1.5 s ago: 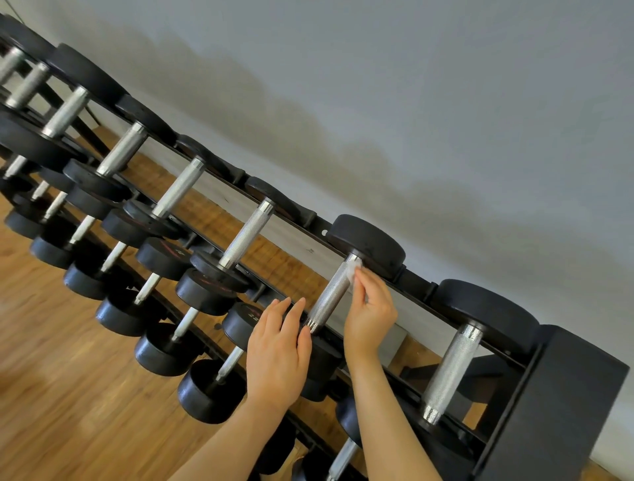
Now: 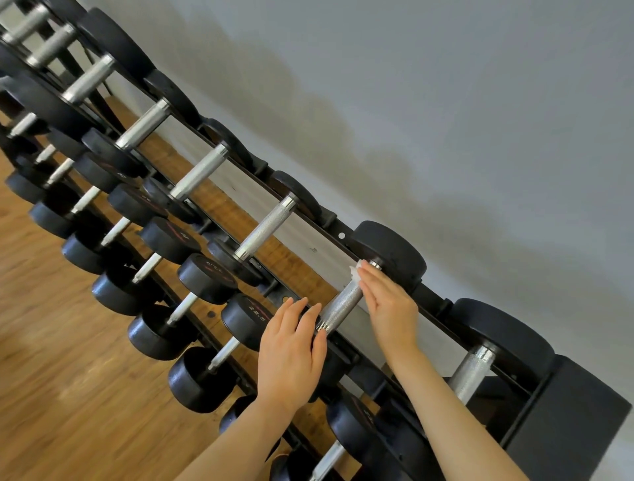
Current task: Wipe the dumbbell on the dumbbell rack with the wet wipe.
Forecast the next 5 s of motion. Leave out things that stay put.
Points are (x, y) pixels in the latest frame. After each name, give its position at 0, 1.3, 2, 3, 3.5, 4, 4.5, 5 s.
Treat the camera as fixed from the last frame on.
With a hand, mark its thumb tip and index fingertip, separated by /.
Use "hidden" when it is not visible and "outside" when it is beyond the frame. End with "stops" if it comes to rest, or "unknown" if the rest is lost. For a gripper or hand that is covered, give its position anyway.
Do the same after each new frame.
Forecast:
small white wet wipe: (357, 271) (344, 280) (341, 284) (341, 285) (328, 300) (349, 282) (337, 293) (352, 283)
right hand: (358, 290)/(361, 268) (351, 293)/(345, 278) (347, 281)/(343, 276) (347, 293)/(343, 279) (334, 311)/(331, 295) (353, 297)/(350, 282) (341, 312)/(341, 292) (350, 301)/(352, 282)

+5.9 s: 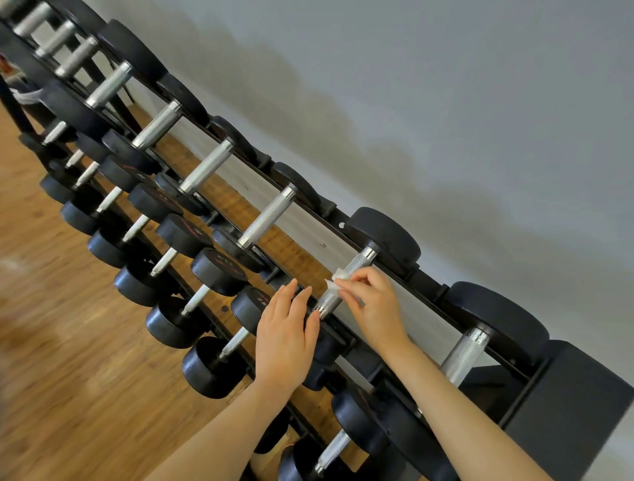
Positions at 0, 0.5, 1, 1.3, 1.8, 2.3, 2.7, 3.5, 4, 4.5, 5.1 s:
small white wet wipe: (336, 281) (342, 274) (333, 285) (329, 291) (335, 286) (338, 289) (343, 288) (348, 287) (340, 294) (328, 303) (326, 298)
left hand: (317, 308)/(308, 288) (314, 311)/(307, 289) (314, 309)/(307, 289) (312, 310)/(307, 289) (315, 309)/(307, 287) (313, 322)/(304, 291) (313, 324)/(303, 292) (311, 324)/(303, 293) (312, 325)/(304, 293) (310, 325)/(302, 293) (305, 343)/(290, 305)
right hand: (338, 290)/(335, 278) (346, 276)/(346, 279) (336, 293)/(338, 289) (333, 306)/(330, 289) (340, 291)/(337, 282) (339, 299)/(339, 288) (343, 298)/(344, 288) (348, 297)/(350, 285) (338, 304)/(340, 293) (327, 311)/(327, 301) (327, 306)/(326, 294)

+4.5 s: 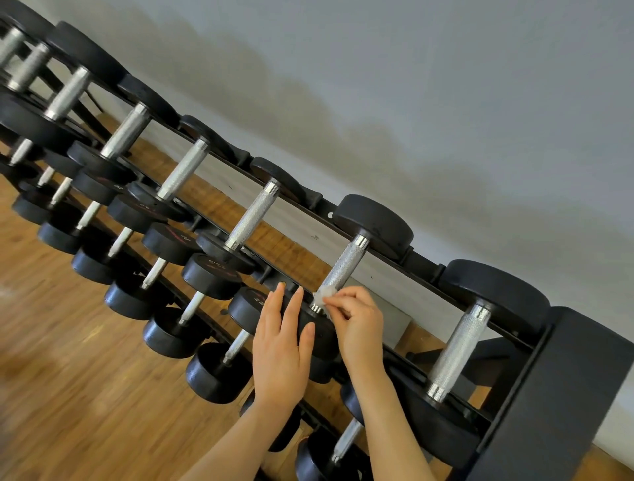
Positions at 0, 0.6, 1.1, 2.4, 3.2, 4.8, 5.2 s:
small white wet wipe: (325, 297) (322, 292) (315, 299) (309, 294) (303, 298) (322, 294) (325, 293)
left hand: (309, 322)/(297, 291) (306, 341)/(286, 304) stops
right hand: (325, 305)/(323, 296) (324, 300)/(321, 288) (318, 309)/(314, 298) (317, 302)/(308, 288) (311, 308)/(302, 297) (321, 305)/(327, 305) (335, 297)/(329, 294)

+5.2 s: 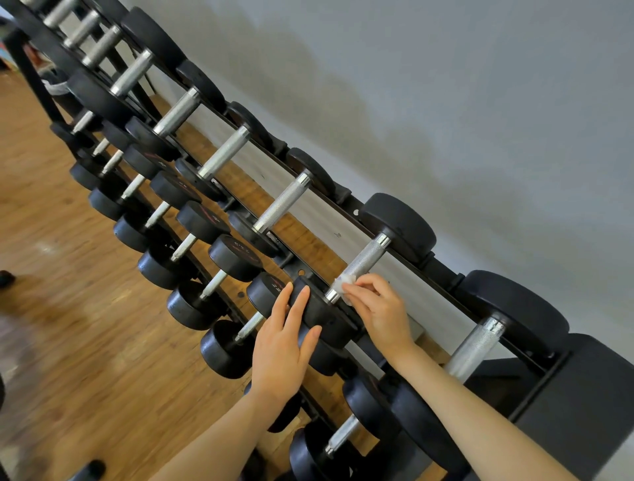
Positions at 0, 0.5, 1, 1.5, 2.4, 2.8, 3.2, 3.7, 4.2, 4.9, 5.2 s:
small white wet wipe: (342, 285) (355, 280) (340, 294) (339, 298) (457, 359) (478, 389) (500, 379) (502, 335) (503, 335) (497, 330) (491, 337)
left hand: (318, 328)/(304, 287) (317, 327)/(303, 287) (318, 322)/(301, 286) (323, 316)/(315, 279) (360, 388)/(368, 349) (408, 419)/(406, 375) (449, 431)/(438, 378) (441, 426)/(441, 380) (444, 425)/(445, 378) (444, 429)/(441, 380) (452, 437)/(441, 382)
right hand: (350, 288)/(345, 286) (352, 293)/(351, 283) (345, 300)/(342, 293) (342, 304)/(339, 297) (454, 371)/(454, 360) (478, 400)/(478, 384) (505, 393)/(504, 377) (509, 351)/(503, 336) (500, 356)/(496, 338) (502, 348)/(499, 330) (492, 354)/(491, 336)

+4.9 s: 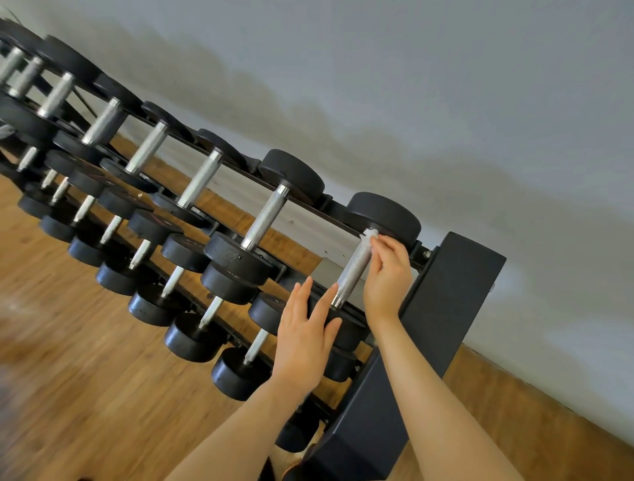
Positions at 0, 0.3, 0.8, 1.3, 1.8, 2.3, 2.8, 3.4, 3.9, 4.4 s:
small white wet wipe: (369, 236) (367, 243) (359, 240) (357, 242) (354, 249) (359, 237) (357, 239) (348, 250) (350, 245) (346, 252)
right hand: (374, 249)/(372, 237) (368, 255)/(367, 243) (363, 248)/(365, 236) (359, 255)/(361, 243) (366, 271)/(361, 247) (370, 262)/(367, 237) (372, 262)/(363, 235) (352, 261)/(348, 245) (352, 257)/(352, 242) (349, 257)/(351, 245)

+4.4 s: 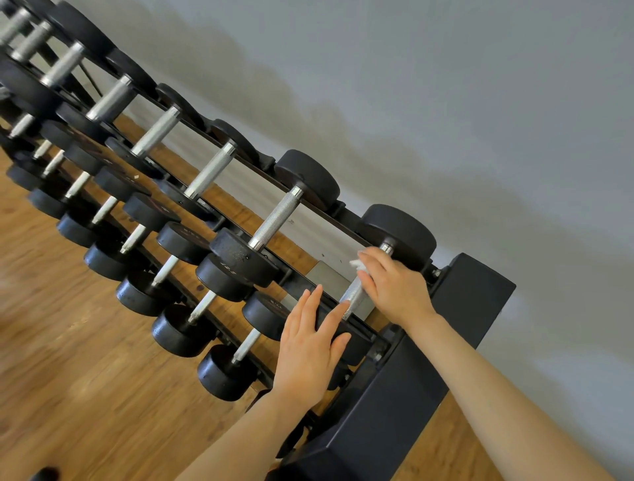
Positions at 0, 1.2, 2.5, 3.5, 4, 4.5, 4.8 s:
small white wet wipe: (358, 263) (366, 258) (356, 269) (363, 272) (368, 271) (373, 272) (363, 281)
right hand: (361, 269)/(363, 256) (374, 273)/(376, 252) (369, 290)/(364, 269) (368, 286)/(368, 275) (375, 282)/(375, 271) (377, 282)/(378, 269) (368, 292)/(367, 282)

